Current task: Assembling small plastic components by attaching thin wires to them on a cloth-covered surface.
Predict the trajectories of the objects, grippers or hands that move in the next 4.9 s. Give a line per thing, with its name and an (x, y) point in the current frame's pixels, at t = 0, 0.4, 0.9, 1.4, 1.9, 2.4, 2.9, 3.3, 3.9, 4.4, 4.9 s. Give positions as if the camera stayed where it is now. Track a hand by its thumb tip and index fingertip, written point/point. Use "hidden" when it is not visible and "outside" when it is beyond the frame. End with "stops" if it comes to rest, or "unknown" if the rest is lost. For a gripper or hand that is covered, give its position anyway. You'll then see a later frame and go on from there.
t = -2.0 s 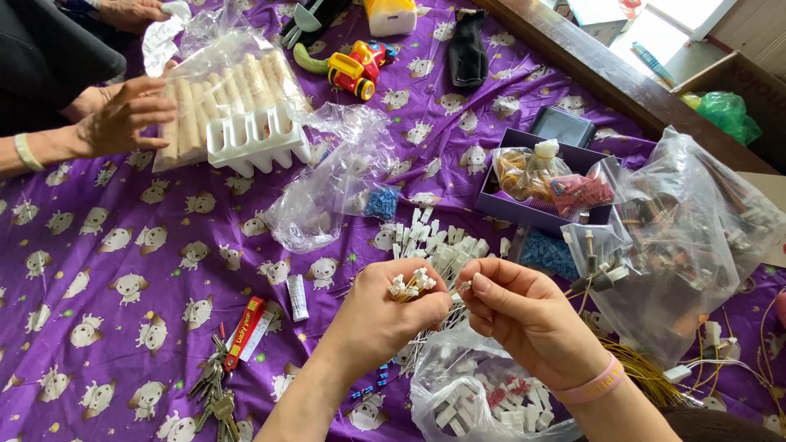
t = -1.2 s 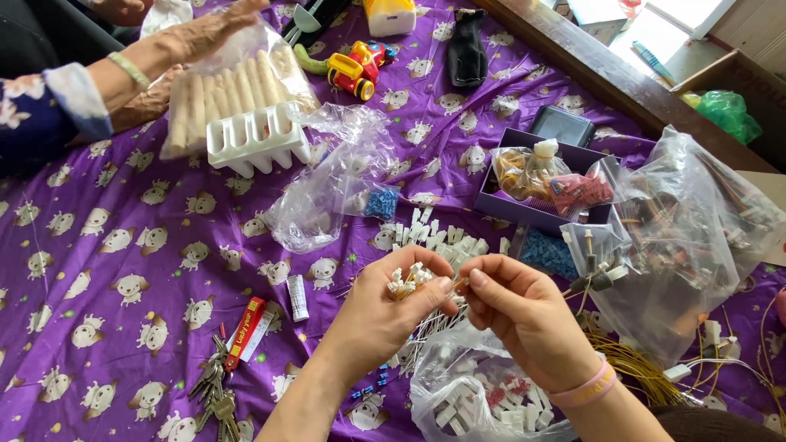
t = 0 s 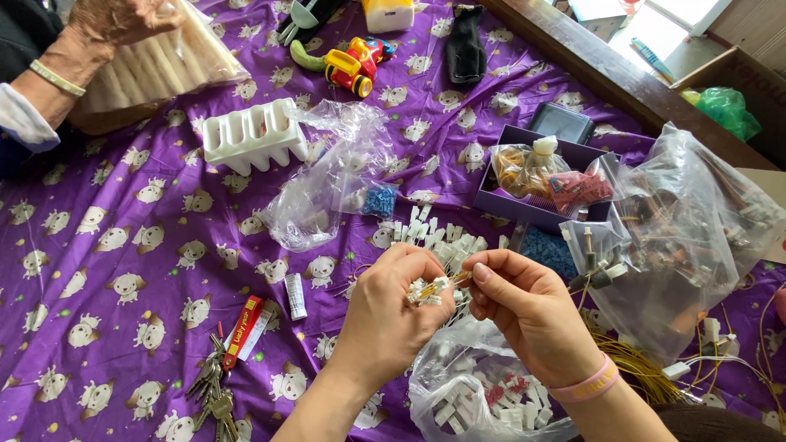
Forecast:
bundle of yellow wires with white connectors: (426, 292) (437, 301) (411, 284) (312, 343) (363, 311) (359, 268) (376, 276) (389, 287) (393, 293) stops
left hand: (450, 292)/(445, 296) (439, 303)/(444, 298) (408, 289)/(414, 281) (361, 363)/(336, 345) (364, 337)/(351, 336) (411, 277)/(409, 283) (434, 282)/(438, 306) (442, 296)/(434, 327) (442, 307)/(435, 327) (440, 309)/(430, 330) (445, 307)/(428, 330)
right hand: (480, 272)/(467, 268) (474, 274)/(464, 269) (472, 269)/(453, 260) (479, 263)/(460, 260) (426, 324)/(420, 342) (393, 377)/(422, 396) (450, 305)/(433, 289) (470, 303)/(454, 276) (465, 279)/(457, 270) (454, 288)/(451, 268) (459, 292)/(443, 281)

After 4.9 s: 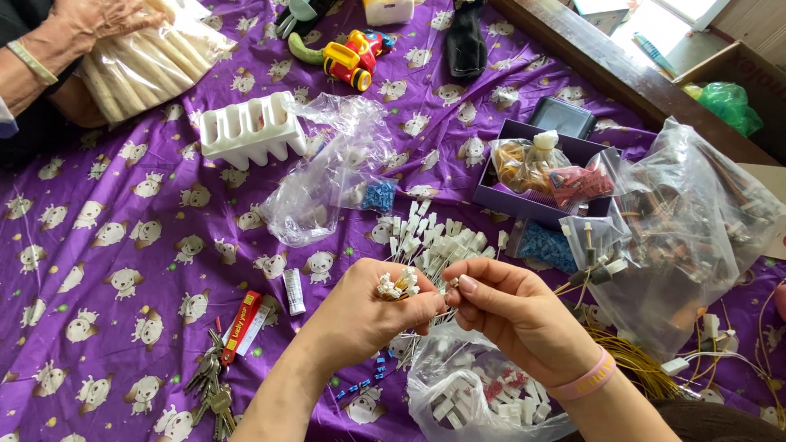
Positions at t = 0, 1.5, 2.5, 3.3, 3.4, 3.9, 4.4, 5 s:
bundle of yellow wires with white connectors: (397, 286) (403, 289) (411, 288) (421, 294) (416, 286) (413, 288) (426, 317) (413, 293)
small clear bag of red plastic parts: (504, 384) (504, 384) (504, 384) (504, 384) (504, 384) hidden hidden (471, 337)
left hand: (449, 301)/(433, 324) (442, 303)/(415, 325) (448, 296)/(440, 307) (447, 294)/(438, 309) (451, 286)/(429, 299) (427, 301)/(452, 297) (451, 333)/(422, 351) (445, 305)/(446, 307)
right hand: (463, 286)/(447, 275) (454, 297)/(440, 290) (472, 276)/(458, 269) (461, 284)/(449, 272) (459, 298)/(458, 305) (476, 363)/(468, 369) (487, 372)/(475, 385) (464, 301)/(471, 316)

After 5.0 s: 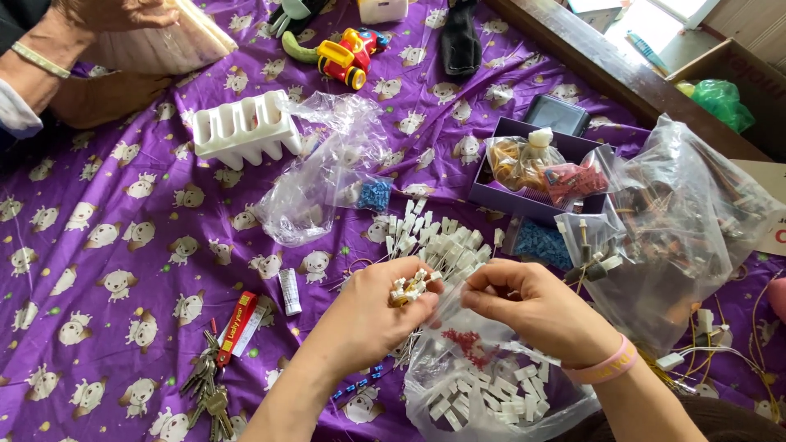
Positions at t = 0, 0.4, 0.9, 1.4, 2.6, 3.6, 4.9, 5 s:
bundle of yellow wires with white connectors: (409, 291) (403, 286) (402, 285) (407, 294) (391, 280) (402, 288) (416, 303) (416, 301)
small clear bag of red plastic parts: (467, 334) (473, 332) (475, 333) (464, 293) (450, 269) (459, 270) (493, 356) (473, 345)
left hand: (441, 302)/(442, 304) (434, 308)/(433, 305) (443, 313)/(438, 313) (438, 314)/(449, 322) (437, 290)/(449, 280) (441, 285)/(434, 300) (434, 314)/(434, 312) (433, 310)/(435, 316)
right hand: (460, 298)/(467, 313) (459, 299)/(461, 310) (456, 300)/(455, 310) (466, 272)/(447, 273) (458, 286)/(452, 287) (463, 285)/(466, 260) (456, 298)/(442, 291) (449, 309)/(440, 300)

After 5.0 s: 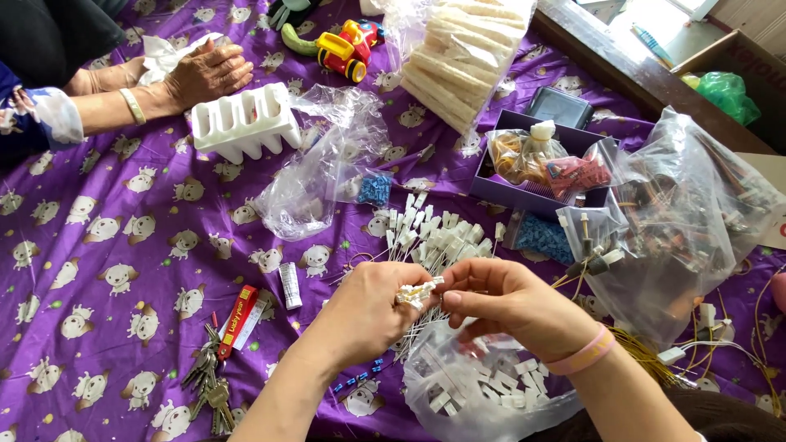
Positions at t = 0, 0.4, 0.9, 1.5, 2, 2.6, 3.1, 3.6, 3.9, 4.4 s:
bundle of yellow wires with white connectors: (415, 293) (402, 285) (300, 327) (359, 292) (355, 248) (383, 270) (390, 276) (386, 275) (381, 259) (382, 261)
left hand: (432, 302)/(434, 308) (442, 294)/(439, 295) (340, 338)/(334, 326) (385, 314)/(367, 329) (414, 250)/(414, 259) (442, 284)/(440, 309) (438, 297)/(430, 320) (440, 292)/(436, 313) (430, 256)/(444, 264) (442, 272)/(447, 267)
right hand: (448, 301)/(440, 292) (445, 294)/(446, 286) (459, 275)/(448, 270) (439, 288)/(428, 291) (408, 341)/(419, 350) (459, 278)/(440, 262) (462, 287)/(446, 272) (453, 286)/(436, 276) (474, 255)/(463, 243) (471, 257)/(461, 243)

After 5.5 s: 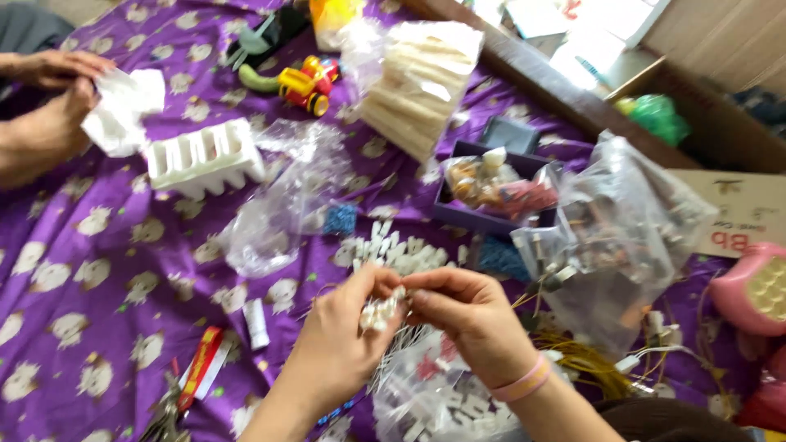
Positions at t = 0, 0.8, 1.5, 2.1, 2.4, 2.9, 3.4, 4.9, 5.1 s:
bundle of yellow wires with white connectors: (382, 312) (323, 314) (280, 410) stops
small clear bag of red plastic parts: (434, 361) (434, 361) (410, 344) (400, 352) (407, 347) (391, 296) (392, 277) (402, 294) (397, 293)
left hand: (406, 308)/(404, 296) (322, 327)/(323, 332) (402, 397)/(409, 339) (345, 367)/(371, 343) (386, 355)/(380, 355) (370, 304)/(395, 292) (386, 295)/(399, 271) (410, 315)/(425, 302) (411, 314)/(421, 302)
right hand: (414, 300)/(405, 283) (426, 392)/(421, 317) (443, 352)/(425, 319) (437, 345)/(423, 328) (441, 344)/(422, 328) (430, 284)/(429, 292) (436, 283)/(425, 259) (425, 303)/(433, 274) (425, 305)/(434, 269)

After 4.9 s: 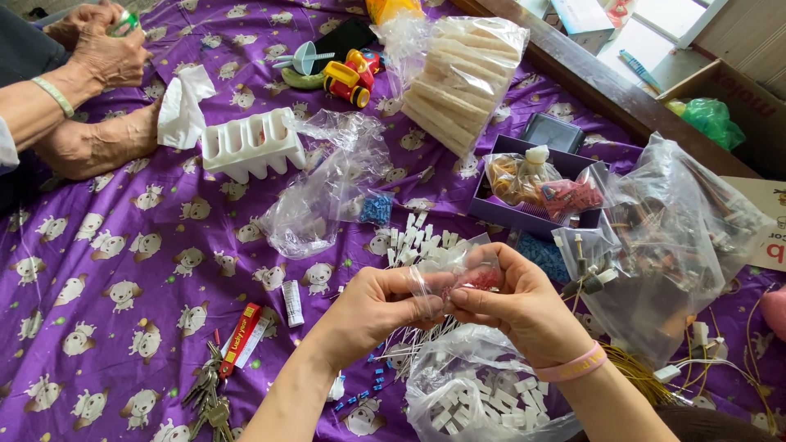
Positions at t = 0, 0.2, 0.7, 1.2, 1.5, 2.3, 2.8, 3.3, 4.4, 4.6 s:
small clear bag of red plastic parts: (457, 277) (453, 276) (425, 300) (418, 305) (409, 314) (439, 318) (433, 308) (442, 307) (427, 279) (430, 280)
left hand: (445, 305)/(460, 294) (447, 304)/(457, 293) (425, 306)/(434, 314) (401, 302)/(410, 317) (390, 303)/(398, 321) (346, 350)/(346, 354) (409, 303)/(415, 298) (425, 324)/(443, 332) (422, 295)/(426, 292) (425, 297)/(424, 304)
right hand: (458, 295)/(467, 267) (458, 297)/(468, 263) (436, 308)/(444, 321) (433, 321)/(433, 350) (421, 333)/(445, 350) (428, 345)/(412, 331) (432, 331)/(422, 295) (436, 319)/(431, 265) (456, 278)/(446, 262) (455, 283)/(441, 263)

